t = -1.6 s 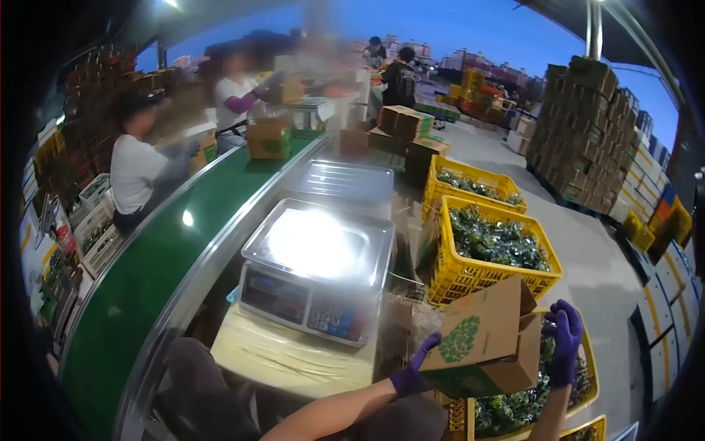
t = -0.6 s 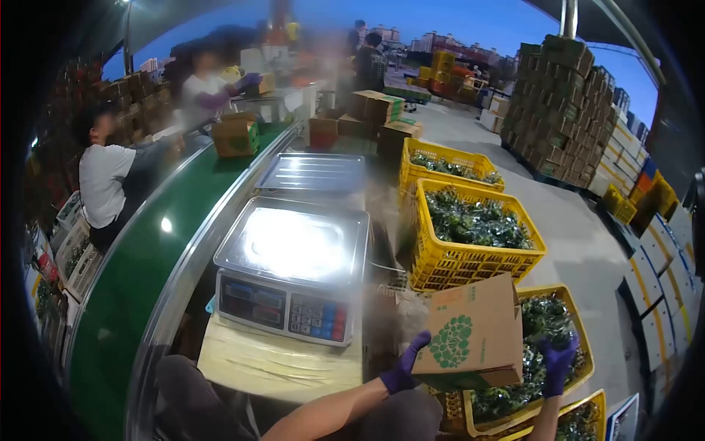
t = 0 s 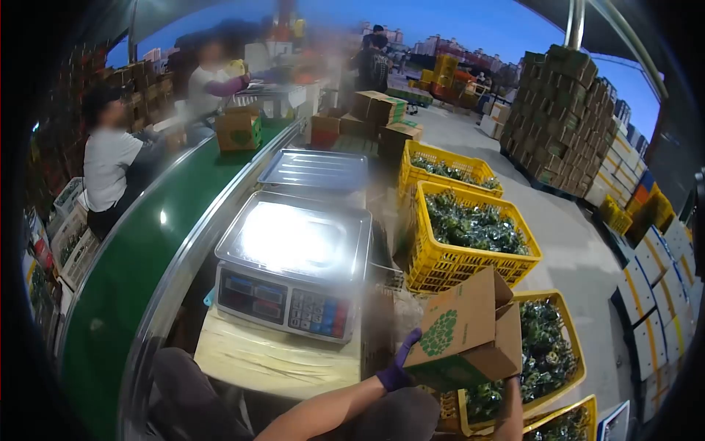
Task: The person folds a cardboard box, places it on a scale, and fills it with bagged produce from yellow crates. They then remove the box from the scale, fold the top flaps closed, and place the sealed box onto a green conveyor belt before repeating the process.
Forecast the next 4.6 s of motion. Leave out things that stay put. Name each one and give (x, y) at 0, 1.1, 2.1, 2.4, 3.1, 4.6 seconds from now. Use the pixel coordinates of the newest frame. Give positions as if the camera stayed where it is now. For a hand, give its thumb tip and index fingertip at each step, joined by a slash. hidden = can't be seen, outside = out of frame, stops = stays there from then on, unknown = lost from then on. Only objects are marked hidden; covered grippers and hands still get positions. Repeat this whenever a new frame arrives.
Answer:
brown cardboard box with green print: (465, 333) (449, 289) (287, 206) stops
bag of green produce: hidden hidden hidden (496, 381) (446, 121) (260, 195)
left hand: (415, 332)/(440, 335) (373, 308)/(417, 301) (233, 257)/(251, 254) (228, 271)/(240, 270) (247, 228)/(236, 187) (219, 254)/(195, 214)
right hand: (507, 344)/(512, 342) (530, 267)/(512, 246) (475, 279)/(484, 262) (476, 385)/(482, 382) (457, 169)/(473, 147) (474, 395)/(488, 396)

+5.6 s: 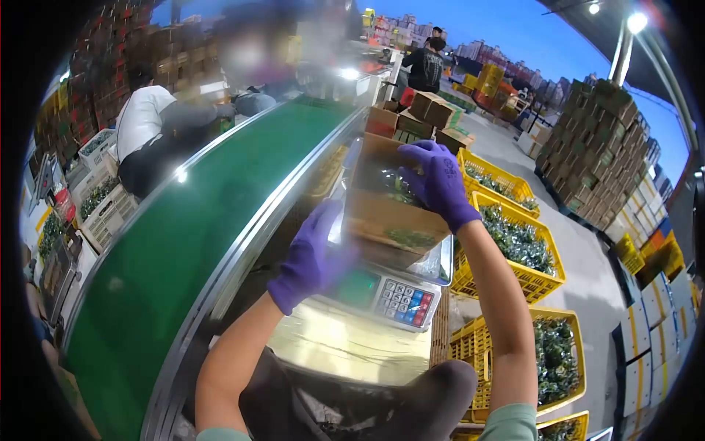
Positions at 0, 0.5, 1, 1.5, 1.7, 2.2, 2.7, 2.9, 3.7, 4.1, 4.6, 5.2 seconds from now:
bag of green produce: (403, 183) (398, 186) (398, 186) (398, 186) (397, 181) (549, 401) hidden hidden hidden hidden hidden hidden
bag of green produce: hidden hidden hidden hidden hidden outside outside outside (586, 358) (439, 170) (423, 179) (380, 181)
left hand: (350, 249)/(337, 202) (332, 234)/(321, 196) (329, 231)/(322, 201) (338, 242)/(336, 212) (333, 245)/(337, 219) (323, 231)/(321, 212) (315, 254)/(311, 238) (317, 260)/(311, 242) (368, 306)/(374, 280) (359, 327)/(363, 294) stops
right hand: (399, 179)/(400, 161) (465, 191)/(464, 169) (459, 220)/(461, 197) (411, 182)/(413, 168) (395, 167)/(398, 161) (549, 408)/(562, 401) outside outside (580, 377)/(600, 354) (424, 185)/(440, 183) (422, 187)/(432, 169) (379, 181)/(378, 179)

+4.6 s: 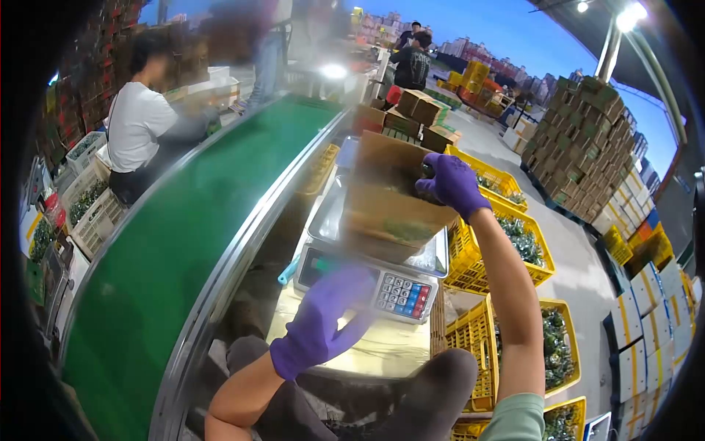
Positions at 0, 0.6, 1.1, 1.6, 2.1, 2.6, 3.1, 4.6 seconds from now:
bag of green produce: (424, 174) (384, 177) (395, 185) (395, 185) (395, 185) (406, 180) (424, 172) (560, 355)
left hand: (369, 317)/(373, 285) (373, 318)/(376, 288) (344, 287)/(346, 263) (339, 283)/(340, 258) (342, 288)/(344, 263) (347, 293)/(351, 269) (348, 293)/(352, 269) (361, 290)/(362, 272)
right hand: (421, 183)/(429, 165) (380, 177)/(377, 176) (400, 158)/(394, 150) (420, 161)/(421, 157) (410, 184)/(415, 180) (406, 193)/(407, 184) (436, 151)/(433, 145) (577, 352)/(580, 345)

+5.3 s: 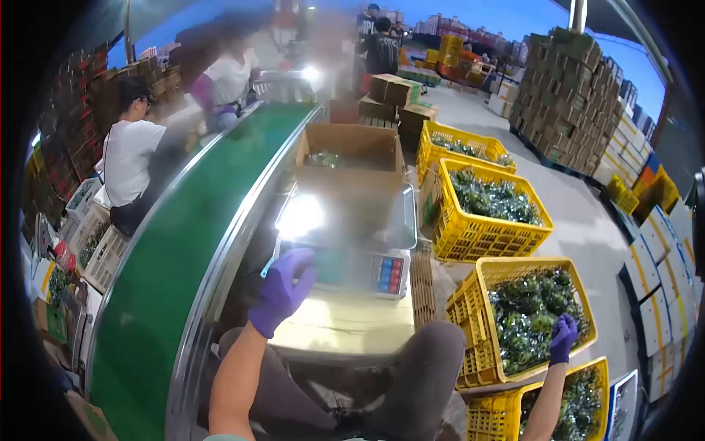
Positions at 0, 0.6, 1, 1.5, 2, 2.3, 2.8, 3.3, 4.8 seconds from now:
bag of green produce: hidden hidden hidden hidden hidden hidden (561, 412) (562, 370) (315, 171)
left hand: (312, 272)/(311, 256) (314, 273)/(312, 259) (316, 274)/(315, 258) (306, 268)/(306, 253) (289, 262)/(290, 244) (294, 264)/(293, 246) (290, 261)/(293, 245) (297, 262)/(301, 245) (266, 253)/(267, 235)
right hand: (562, 318)/(563, 314) (566, 403)/(577, 405) (543, 422)/(556, 418) (538, 411)/(542, 413) (554, 413)/(569, 413) (549, 421)/(561, 424) (554, 415)/(556, 408) (575, 375)/(571, 364) (371, 170)/(376, 150)

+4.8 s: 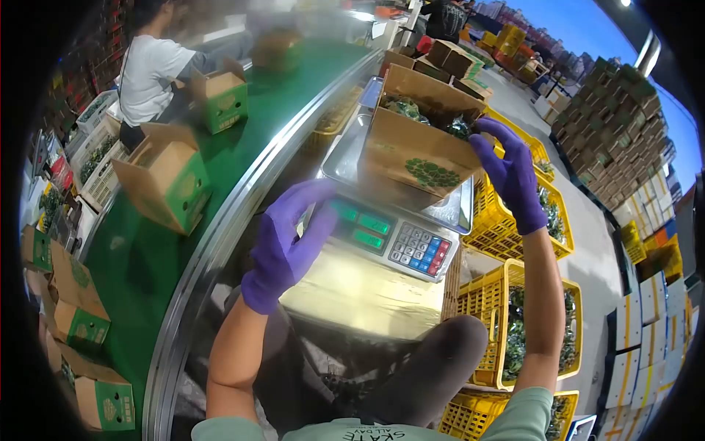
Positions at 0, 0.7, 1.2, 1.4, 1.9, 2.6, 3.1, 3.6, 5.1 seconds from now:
brown cardboard box with green print: (424, 138) (436, 147) (365, 286) (373, 296) (372, 289) (372, 300) (367, 303) (357, 286) (371, 299)
left hand: (327, 212)/(331, 186) (369, 119)/(382, 117) (300, 233)/(305, 211) (341, 291)/(356, 270) (341, 302)/(343, 298) (383, 305)/(406, 254) (324, 280)/(339, 200) (302, 259)/(297, 225) (371, 298)/(385, 234)
right hand: (474, 144)/(483, 123) (482, 213)/(493, 205) (415, 353)/(431, 337) (421, 347)/(447, 329) (386, 311)/(387, 305) (387, 329)/(381, 309) (363, 317)/(357, 284) (319, 291)/(321, 259) (381, 326)/(397, 303)

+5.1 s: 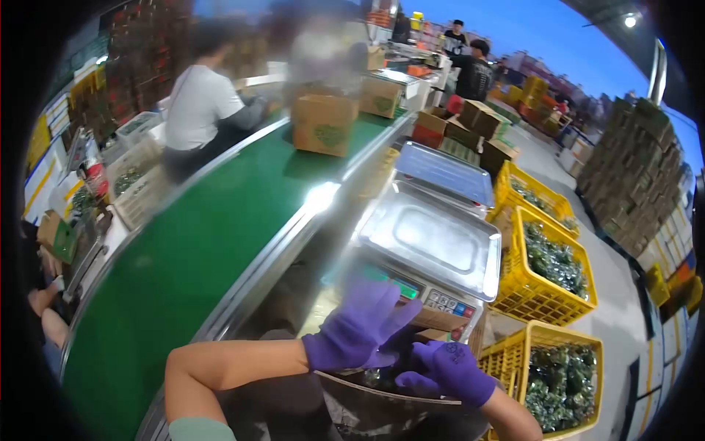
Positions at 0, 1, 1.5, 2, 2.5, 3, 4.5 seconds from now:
brown cardboard box with green print: (397, 358) (388, 366) (331, 332) (228, 221) stops
brown cardboard box with green print: hidden hidden hidden hidden (477, 339) (523, 313) (473, 410)
left hand: (397, 357)/(416, 301) (384, 340)/(391, 296) (315, 301)/(328, 240) (203, 162)/(200, 138) (492, 321)/(509, 280) (502, 348)/(500, 325) (447, 369)/(494, 346)
right hand: (404, 383)/(421, 364) (418, 387)/(456, 363) (363, 368)/(361, 344) (271, 223)/(298, 204) (480, 354)/(484, 357) (560, 365)/(565, 349) outside/(491, 429)

